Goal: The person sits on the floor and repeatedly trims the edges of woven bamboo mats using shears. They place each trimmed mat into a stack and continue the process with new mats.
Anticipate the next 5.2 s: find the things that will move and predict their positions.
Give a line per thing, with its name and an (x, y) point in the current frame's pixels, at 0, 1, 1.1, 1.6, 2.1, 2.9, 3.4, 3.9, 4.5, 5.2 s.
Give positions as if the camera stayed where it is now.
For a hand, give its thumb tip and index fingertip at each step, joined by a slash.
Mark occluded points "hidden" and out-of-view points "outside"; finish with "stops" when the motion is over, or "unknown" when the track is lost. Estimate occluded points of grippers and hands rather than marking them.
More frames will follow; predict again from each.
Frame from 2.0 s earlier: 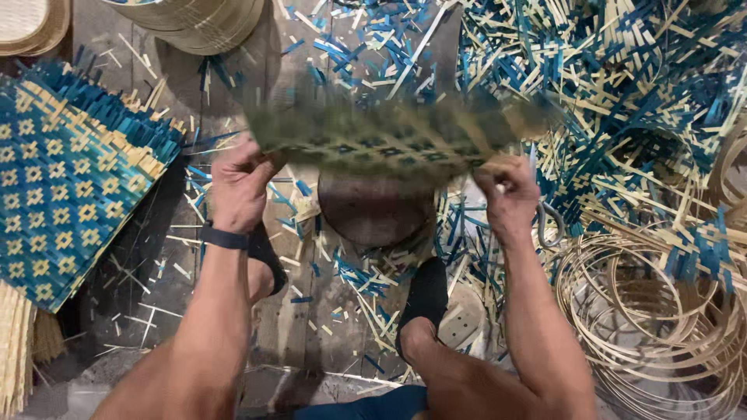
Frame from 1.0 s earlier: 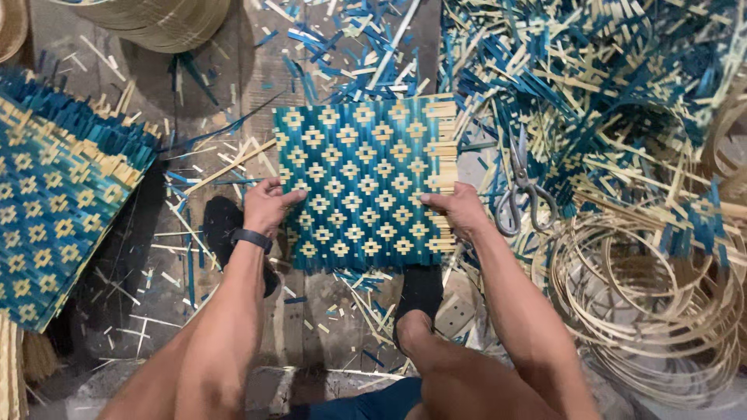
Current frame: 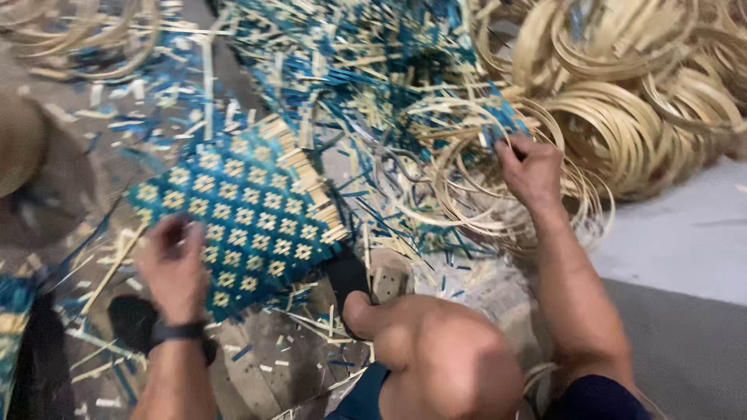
blue and cream woven mat: (239, 219) (239, 219) (239, 219) (239, 219) (239, 219) (239, 219) (239, 219) (214, 219) (220, 225) (247, 228)
thin bamboo hoop: (449, 163) (215, 225) (215, 230) (216, 253) (202, 228) (236, 228) (239, 229) (226, 231) (223, 226) (248, 229)
left hand: (199, 231)/(184, 221) (76, 239)/(108, 272) (70, 244)/(93, 279) (92, 252)/(122, 269) (98, 260)/(117, 266) (183, 257)/(175, 255) (185, 259)/(177, 257) (184, 207)/(169, 195) (188, 180)/(194, 177) (210, 178)/(212, 192)
right hand: (500, 142)/(505, 135) (261, 121)/(266, 161) (252, 122)/(270, 158) (263, 157)/(280, 190) (268, 183)/(269, 177) (280, 195)/(283, 187) (287, 196)/(290, 187) (241, 289)/(207, 244) (211, 194)/(196, 174) (252, 165)/(266, 176)

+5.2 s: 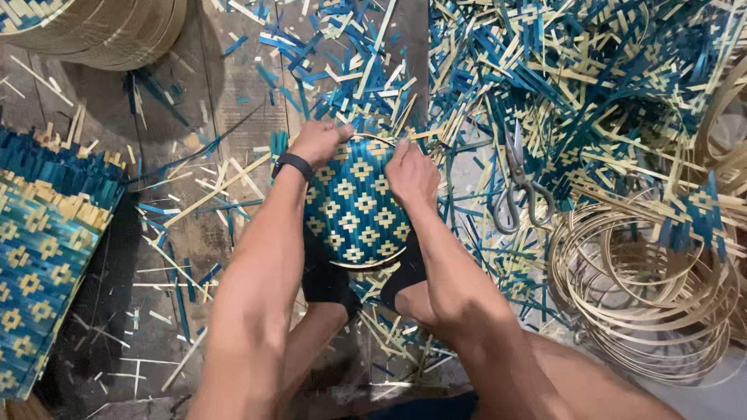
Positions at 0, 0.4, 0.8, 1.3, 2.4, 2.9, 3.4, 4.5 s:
blue and cream woven mat: (362, 201) (360, 211) (349, 209) (372, 208) (371, 229) (371, 232) (378, 235) (383, 235)
round wooden mold: hidden hidden hidden hidden (366, 218) (370, 221) (377, 223) (380, 223)
metal shears: (518, 182) (518, 182) (518, 182) hidden (508, 265) (459, 249) (458, 240) (447, 200)
left hand: (348, 131)/(339, 143) (334, 128)/(320, 121) (293, 163)/(299, 184) (333, 158)/(313, 165) (400, 221)/(331, 197) (404, 226)/(339, 199) (408, 241)/(354, 194) (404, 246)/(359, 191)
right hand: (403, 142)/(404, 156) (357, 131)/(362, 131) (299, 151)/(341, 154) (490, 182)/(502, 166) (493, 268)/(500, 262) (456, 254)/(467, 254) (448, 242)/(457, 228) (467, 216)/(477, 199)

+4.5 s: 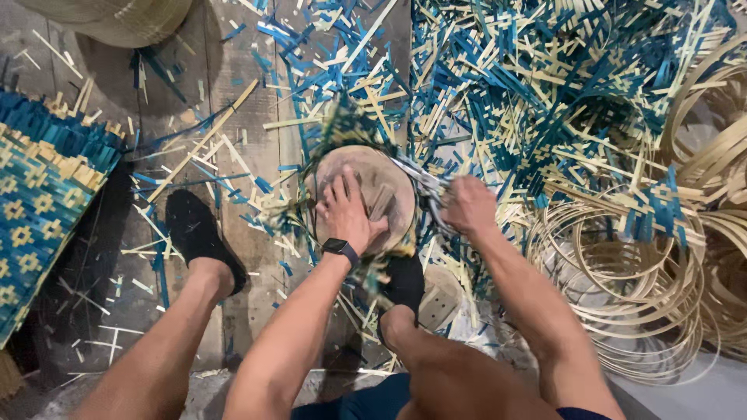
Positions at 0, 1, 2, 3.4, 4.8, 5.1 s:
blue and cream woven mat: (364, 201) (356, 212) (341, 217) hidden hidden hidden
thin bamboo hoop: hidden (356, 214) (341, 218) (345, 219) stops
round wooden mold: (364, 199) (356, 212) (341, 218) (345, 219) stops
metal shears: (430, 184) (424, 177) (420, 186) (402, 180) (392, 172) (388, 171)
left hand: (385, 223)/(345, 167) (364, 244)/(370, 179) (381, 212)/(328, 183) (369, 239)/(335, 186) (361, 252)/(370, 200) (358, 259)/(377, 208)
right hand: (447, 200)/(457, 185) (433, 188)/(451, 168) (427, 203)/(426, 181) (417, 188)/(426, 171) (431, 176)/(428, 167) (421, 178)/(420, 171)

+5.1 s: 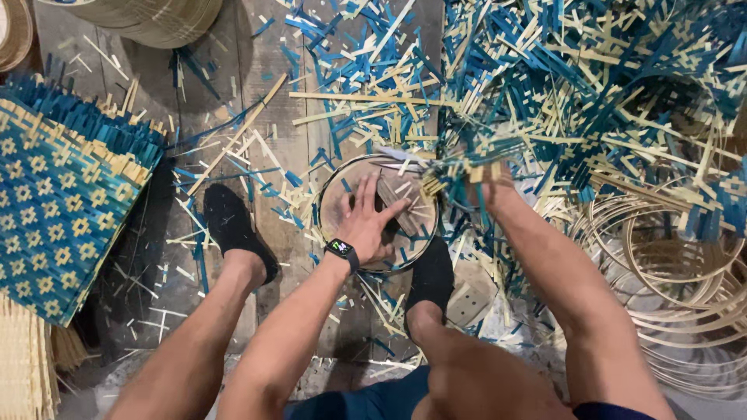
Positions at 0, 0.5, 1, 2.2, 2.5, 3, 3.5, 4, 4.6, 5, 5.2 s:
blue and cream woven mat: hidden hidden hidden hidden hidden (343, 170) (331, 166) outside outside outside outside
thin bamboo hoop: (378, 215) (384, 215) (383, 220) (377, 194) (371, 195) (342, 171) (330, 167) outside outside outside outside
round wooden mold: (378, 215) (385, 215) (383, 221) (378, 192) (373, 192) (440, 210) (472, 220) (463, 217) (468, 211) (404, 163) (405, 158)
metal shears: (423, 162) (568, 120) (560, 126) stops
left hand: (388, 253)/(407, 202) (394, 185)/(384, 155) (410, 164)/(397, 158) (357, 245)/(356, 249) (357, 240)/(342, 239) (291, 174)/(293, 178) (399, 171)/(383, 148) (233, 73)/(245, 48) outside (145, 124)/(78, 69) (149, 218)/(77, 186)
right hand: (457, 169)/(456, 161) (538, 166)/(588, 143) (435, 211)/(441, 213) (425, 217)/(434, 217) (396, 217)/(431, 173) (465, 205)/(444, 186) (509, 232)/(484, 206) (496, 226)/(473, 209) (506, 210)/(481, 198) (449, 169)/(425, 163) (466, 182)/(435, 184)

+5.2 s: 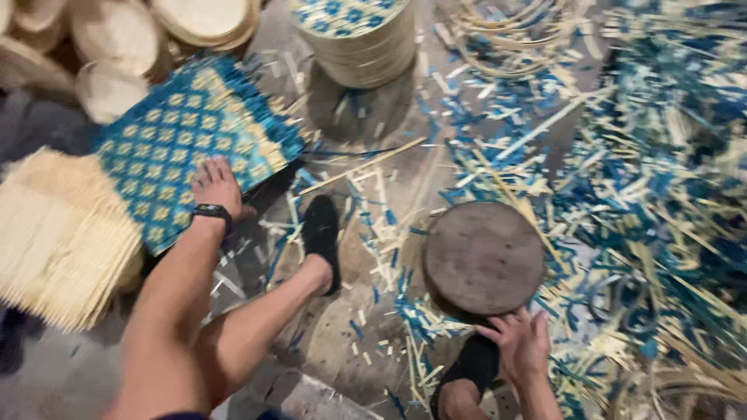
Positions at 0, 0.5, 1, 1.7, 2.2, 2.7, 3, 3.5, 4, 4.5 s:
blue and cream woven mat: (193, 152) (208, 157) (264, 188) (477, 261) (479, 258) (491, 259) (507, 257) stops
thin bamboo hoop: hidden hidden hidden hidden hidden hidden hidden outside (634, 328) (571, 299)
left hand: (251, 206)/(220, 159) (231, 214)/(226, 201) (268, 195)/(264, 186) (448, 348)/(474, 312) (411, 245)/(406, 240) (422, 234)/(403, 213) (403, 220)/(384, 197) (438, 227)/(429, 204) (542, 241)/(555, 257) (480, 230)/(480, 256)
right hand: (534, 307)/(501, 294) (495, 320)/(484, 327) (492, 317)/(484, 322) (525, 302)/(522, 295) (527, 300)/(531, 303) outside outside outside outside/(735, 398) (722, 335)/(682, 338)

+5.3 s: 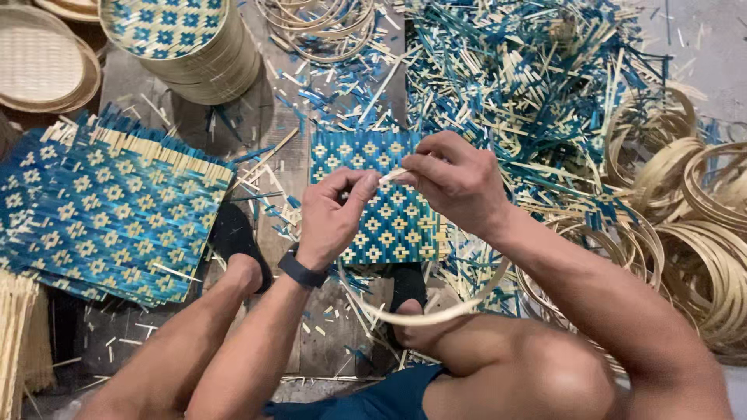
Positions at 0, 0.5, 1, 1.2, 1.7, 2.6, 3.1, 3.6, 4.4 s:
thin bamboo hoop: (423, 251) (410, 274) (366, 153) (368, 177) (351, 171) (363, 202) (363, 208) (363, 210) (375, 201)
left hand: (373, 171)/(378, 175) (334, 155)/(346, 213) (277, 156)/(306, 155) (283, 152)/(297, 165) (266, 148)/(271, 167) (313, 210)/(306, 202) (312, 213)/(305, 208) (313, 217)/(306, 211) (358, 155)/(359, 151)
right hand: (398, 182)/(400, 161) (359, 200)/(360, 198) (441, 120)/(423, 127) (457, 133)/(431, 148) (440, 146)/(425, 173) (414, 197)/(418, 185) (411, 199)/(416, 195) (412, 201)/(416, 197) (351, 250)/(343, 214)

